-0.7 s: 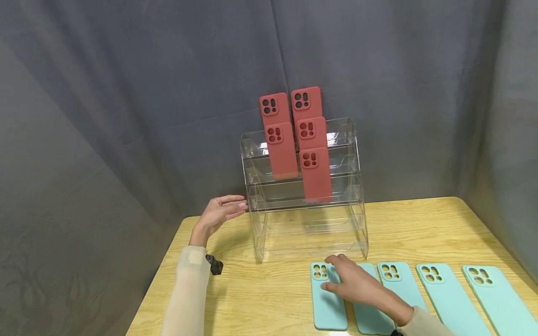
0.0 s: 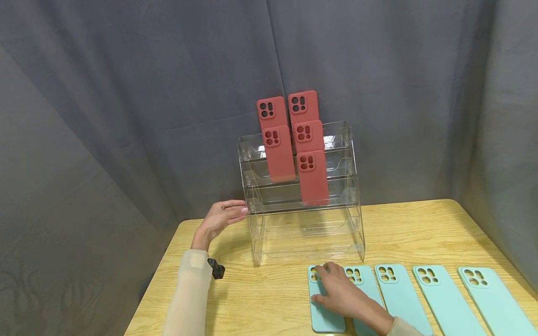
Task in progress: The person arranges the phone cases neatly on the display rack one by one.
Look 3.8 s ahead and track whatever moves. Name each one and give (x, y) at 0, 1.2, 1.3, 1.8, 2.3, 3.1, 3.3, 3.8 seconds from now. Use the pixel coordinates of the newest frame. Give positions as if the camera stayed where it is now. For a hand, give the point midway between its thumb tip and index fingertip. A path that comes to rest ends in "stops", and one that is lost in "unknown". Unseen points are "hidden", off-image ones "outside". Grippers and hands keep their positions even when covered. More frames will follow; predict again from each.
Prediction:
light blue phone case: (326, 298) (326, 297) (326, 297) (327, 303) (325, 302) (313, 267) (310, 257) (298, 205)
right hand: (311, 276) (305, 273) (305, 273) (306, 280) (304, 276) (294, 239) (292, 227) (284, 183)

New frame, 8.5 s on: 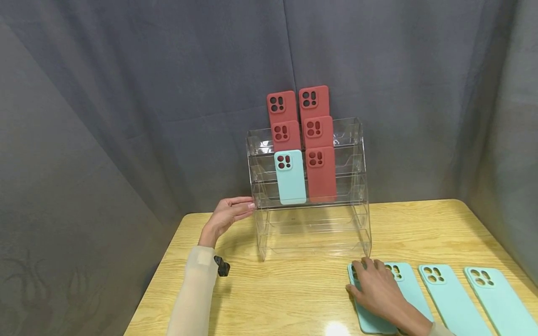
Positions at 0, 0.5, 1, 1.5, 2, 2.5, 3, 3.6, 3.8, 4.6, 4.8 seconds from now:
light blue phone case: (372, 298) (371, 298) (371, 299) (371, 301) (366, 295) (356, 287) (340, 237) (328, 199) (325, 196) stops
right hand: (345, 271) (344, 273) (344, 270) (345, 268) (338, 263) (332, 252) (324, 209) (315, 179) (311, 179) (308, 180) (308, 182)

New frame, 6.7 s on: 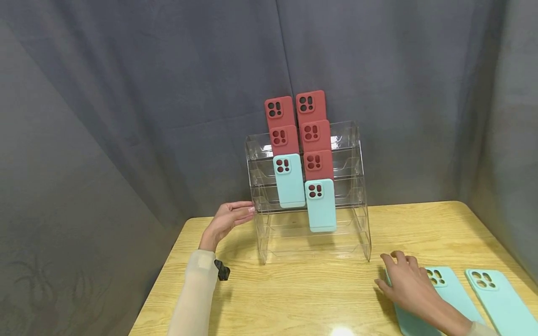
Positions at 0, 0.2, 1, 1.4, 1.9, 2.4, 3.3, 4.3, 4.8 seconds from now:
light blue phone case: (414, 301) (414, 301) (413, 301) (412, 302) (411, 303) (397, 298) (339, 241) (296, 189) (288, 200)
right hand: (373, 262) (378, 269) (380, 270) (378, 269) (378, 268) (363, 263) (321, 213) (281, 173) (273, 183)

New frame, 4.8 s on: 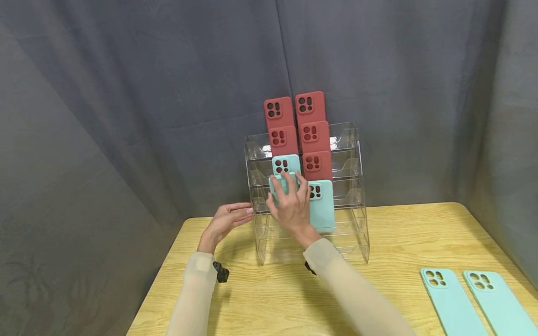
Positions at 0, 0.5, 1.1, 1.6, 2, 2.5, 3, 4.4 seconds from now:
right hand: (272, 183) (272, 189) (275, 192) (280, 195) (306, 212) (352, 237) (405, 257) (406, 266)

